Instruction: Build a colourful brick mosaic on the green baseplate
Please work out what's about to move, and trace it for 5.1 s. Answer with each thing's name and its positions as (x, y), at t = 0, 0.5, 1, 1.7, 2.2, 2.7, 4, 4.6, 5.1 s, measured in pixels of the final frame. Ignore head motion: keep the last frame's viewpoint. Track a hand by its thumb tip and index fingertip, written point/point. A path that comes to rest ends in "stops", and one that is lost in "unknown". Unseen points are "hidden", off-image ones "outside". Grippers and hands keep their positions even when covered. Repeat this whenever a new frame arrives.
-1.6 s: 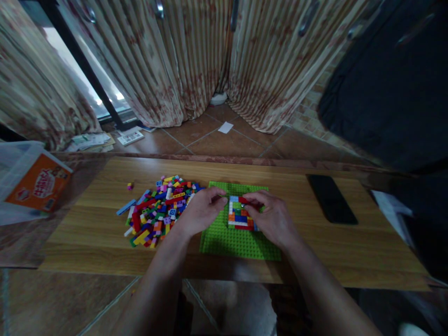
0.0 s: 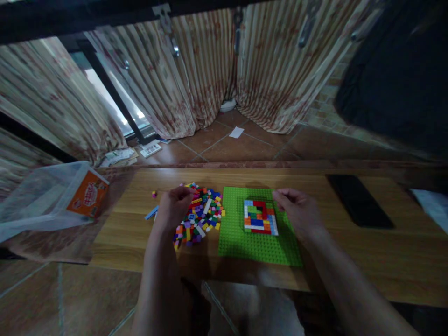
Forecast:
small dark green brick: hidden hidden hidden (237, 207) (251, 209) (258, 212) (259, 216) stops
left hand: (195, 196)/(197, 195) (199, 221)/(205, 220) (204, 216)/(212, 211) (235, 207)/(232, 218) (252, 206)/(250, 221) (243, 206)/(247, 207) (246, 210)/(249, 209) (245, 210)/(249, 209) (238, 209)/(242, 207)
right hand: (272, 192)/(274, 200) (268, 194)/(268, 199) (270, 197)/(271, 202) (255, 212)/(251, 206) (259, 214)/(253, 213) (259, 211)/(258, 210) (264, 200)/(268, 197) (258, 205)/(261, 202) (278, 193)/(273, 193)

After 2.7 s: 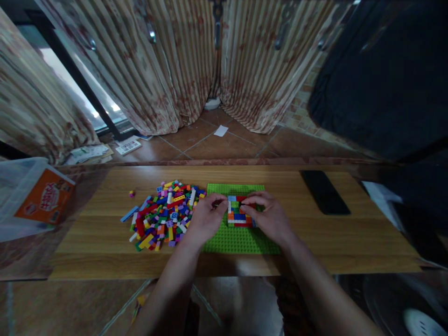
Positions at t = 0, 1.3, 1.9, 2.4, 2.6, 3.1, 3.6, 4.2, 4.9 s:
long white brick: hidden (192, 197) (192, 197) (192, 197) (192, 197) hidden hidden (242, 203) (251, 204)
left hand: (227, 203)/(230, 203) (230, 206)/(233, 205) (229, 206)/(232, 205) (221, 205)/(226, 203) (229, 207)/(232, 204) (191, 201)/(190, 199) (191, 198)/(192, 202) (243, 199)/(245, 207) (230, 205)/(228, 199)
right hand: (242, 206)/(241, 205) (247, 195)/(250, 193) (241, 201)/(244, 197) (259, 188)/(255, 189) (249, 191)/(248, 189) (227, 216)/(227, 197) (252, 191)/(250, 187) (244, 195)/(241, 197) (250, 197)/(247, 197)

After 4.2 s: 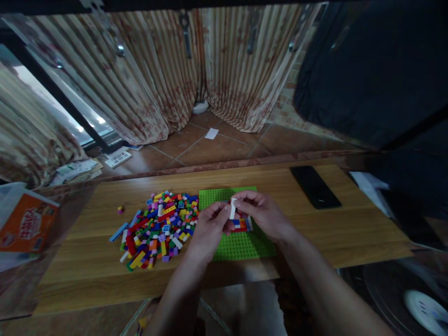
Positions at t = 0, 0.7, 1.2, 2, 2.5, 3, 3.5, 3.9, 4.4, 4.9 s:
long white brick: (232, 209) (243, 208) (242, 208) (241, 210) (242, 207) stops
left hand: (234, 205)/(237, 213) (222, 211)/(221, 204) (221, 211)/(219, 203) (223, 213)/(221, 204) (224, 213)/(223, 203) (224, 214)/(224, 205) (223, 216)/(223, 206) (225, 217)/(225, 207) (160, 213)/(169, 206) (165, 217)/(173, 212)
right hand: (234, 201)/(232, 203) (242, 201)/(240, 200) (247, 195)/(245, 198) (240, 199)/(241, 203) (243, 196)/(242, 204) (240, 215)/(240, 201) (241, 218)/(239, 202) (241, 218)/(238, 204) stops

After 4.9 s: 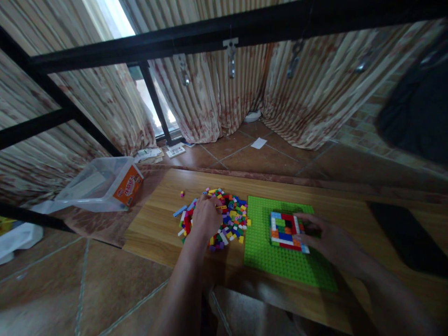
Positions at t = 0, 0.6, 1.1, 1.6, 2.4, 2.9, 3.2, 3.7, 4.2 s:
small lilac brick: hidden hidden hidden hidden hidden (240, 207) (281, 220) (321, 210) (303, 217)
left hand: (216, 210)/(223, 207) (242, 204)/(242, 214) (220, 206)/(224, 204) (219, 215)/(226, 212) (222, 215)/(226, 215) (242, 211)/(239, 211) (281, 221)/(276, 219) (279, 214)/(272, 208) (275, 221)/(270, 214)
right hand: (296, 234)/(291, 218) (297, 229)/(295, 212) (300, 223)/(296, 215) (299, 223)/(295, 216) (305, 217)/(300, 213) (312, 210)/(304, 207) (285, 226)/(278, 214) (317, 213)/(315, 212) (302, 219)/(297, 217)

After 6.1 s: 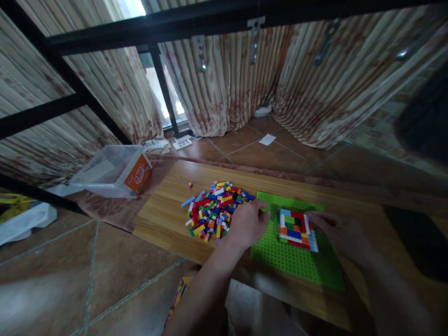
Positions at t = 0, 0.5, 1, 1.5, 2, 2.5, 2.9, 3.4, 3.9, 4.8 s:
small light blue brick: hidden hidden (237, 208) (291, 219) (329, 212) (315, 223) stops
left hand: (267, 214)/(269, 210) (224, 219)/(221, 214) (239, 210)/(237, 214) (294, 220)/(289, 231) (296, 220)/(291, 228) (291, 220)/(287, 224) (290, 221)/(289, 226) (290, 221)/(288, 227) (289, 222)/(287, 227) (217, 192)/(220, 191)
right hand: (309, 215)/(305, 217) (309, 214)/(303, 217) (313, 208)/(306, 208) (291, 225)/(283, 217) (331, 216)/(325, 211) (317, 226)/(312, 221) (316, 225)/(312, 223) (314, 220)/(312, 221) (312, 220)/(314, 225) (325, 209)/(322, 217)

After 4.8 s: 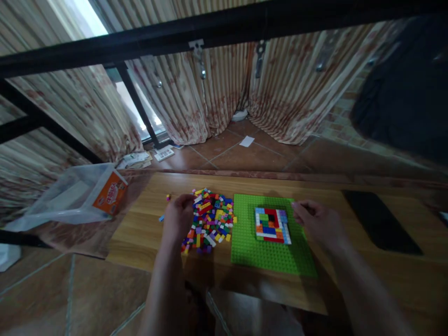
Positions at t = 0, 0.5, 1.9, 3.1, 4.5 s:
left hand: (193, 202)/(197, 200) (210, 215)/(218, 211) (213, 197)/(216, 199) (198, 186)/(201, 192) (194, 208)/(200, 209)
right hand: (292, 203)/(292, 211) (286, 205)/(287, 210) (291, 205)/(289, 212) (257, 201)/(257, 202) (217, 210)/(214, 207)

